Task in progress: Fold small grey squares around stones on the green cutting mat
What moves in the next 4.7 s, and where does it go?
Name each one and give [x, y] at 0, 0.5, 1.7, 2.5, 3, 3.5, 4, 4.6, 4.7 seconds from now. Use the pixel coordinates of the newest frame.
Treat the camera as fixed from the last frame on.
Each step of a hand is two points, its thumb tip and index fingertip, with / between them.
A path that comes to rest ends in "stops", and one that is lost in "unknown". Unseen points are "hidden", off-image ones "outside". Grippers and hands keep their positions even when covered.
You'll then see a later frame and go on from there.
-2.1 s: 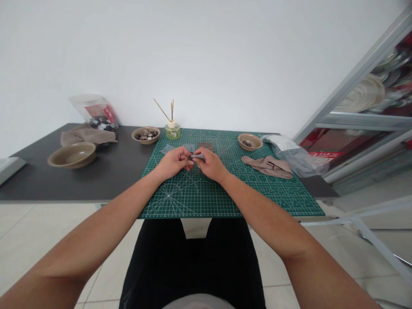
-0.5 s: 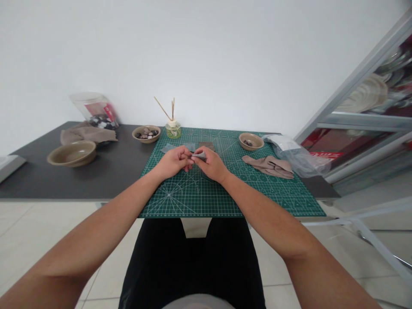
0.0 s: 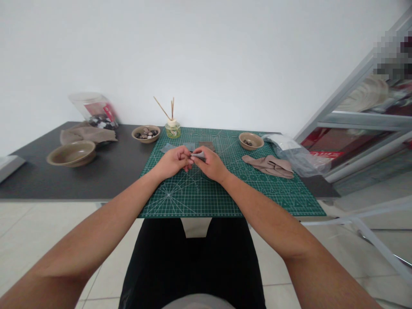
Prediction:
left hand: [195, 163]/[190, 159] [195, 157]/[193, 156] [194, 164]/[192, 157] [194, 164]/[190, 155] [194, 163]/[189, 155] [194, 164]/[188, 155] [193, 159]/[191, 154] [193, 157]/[186, 151] [192, 156]/[186, 153]

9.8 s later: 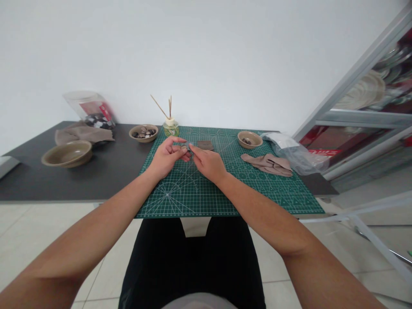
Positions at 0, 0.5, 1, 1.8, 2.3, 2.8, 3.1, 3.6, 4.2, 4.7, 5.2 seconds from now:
left hand: [189, 150]/[185, 144] [192, 156]/[186, 148] [193, 159]/[185, 150] [190, 152]/[184, 154] [191, 154]/[184, 154] [191, 156]/[185, 154] [191, 155]/[184, 153] [191, 155]/[183, 152] [187, 157]/[182, 156] stops

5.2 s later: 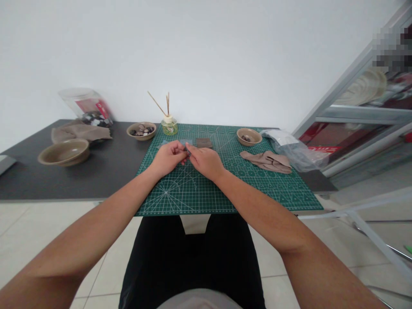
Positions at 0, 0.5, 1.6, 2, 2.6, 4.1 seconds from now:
small grey sandpaper square: [187, 149] [188, 150] [195, 148] [195, 149] [195, 150] [193, 153]
right hand: [191, 155]/[185, 145] [191, 155]/[185, 144] [190, 150]/[189, 146] [189, 151]/[190, 149] [189, 151]/[190, 151] [188, 154]/[189, 154]

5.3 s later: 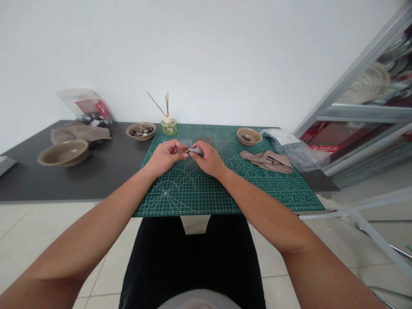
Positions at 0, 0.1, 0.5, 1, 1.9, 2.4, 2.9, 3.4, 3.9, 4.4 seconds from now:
small grey sandpaper square: [195, 150] [196, 150] [196, 150] [196, 151] [192, 159] [191, 162] stops
small dark stone: [186, 152] [186, 152] [186, 152] [187, 153] [183, 147] [184, 148] [175, 142] [168, 138] stops
left hand: [190, 157]/[185, 151] [190, 157]/[184, 152] [190, 157]/[184, 152] [191, 157]/[186, 154] [186, 150]/[184, 145] [186, 152]/[185, 147] [179, 145]/[176, 140] [172, 140]/[168, 137] stops
right hand: [189, 153]/[191, 152] [190, 153]/[191, 152] [190, 153]/[192, 153] [189, 154]/[192, 152] [188, 160]/[187, 149] [192, 160]/[188, 153] [217, 141]/[215, 136] [206, 149]/[210, 141] [202, 150]/[202, 144] [202, 151]/[209, 135]

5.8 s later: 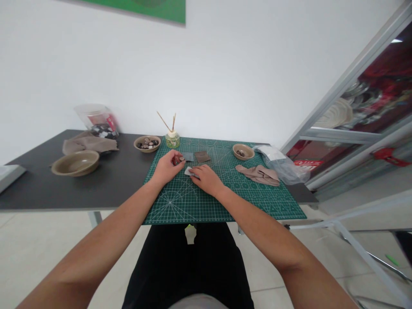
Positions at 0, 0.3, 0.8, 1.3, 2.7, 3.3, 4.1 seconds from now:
left hand: [184, 161]/[182, 158] [188, 166]/[184, 163] [189, 175]/[190, 171] stops
right hand: [191, 176]/[187, 171] [190, 171]/[187, 163] [192, 168]/[194, 167] [192, 174]/[192, 171] [198, 165]/[196, 162] [195, 170]/[195, 166] [190, 175]/[193, 173]

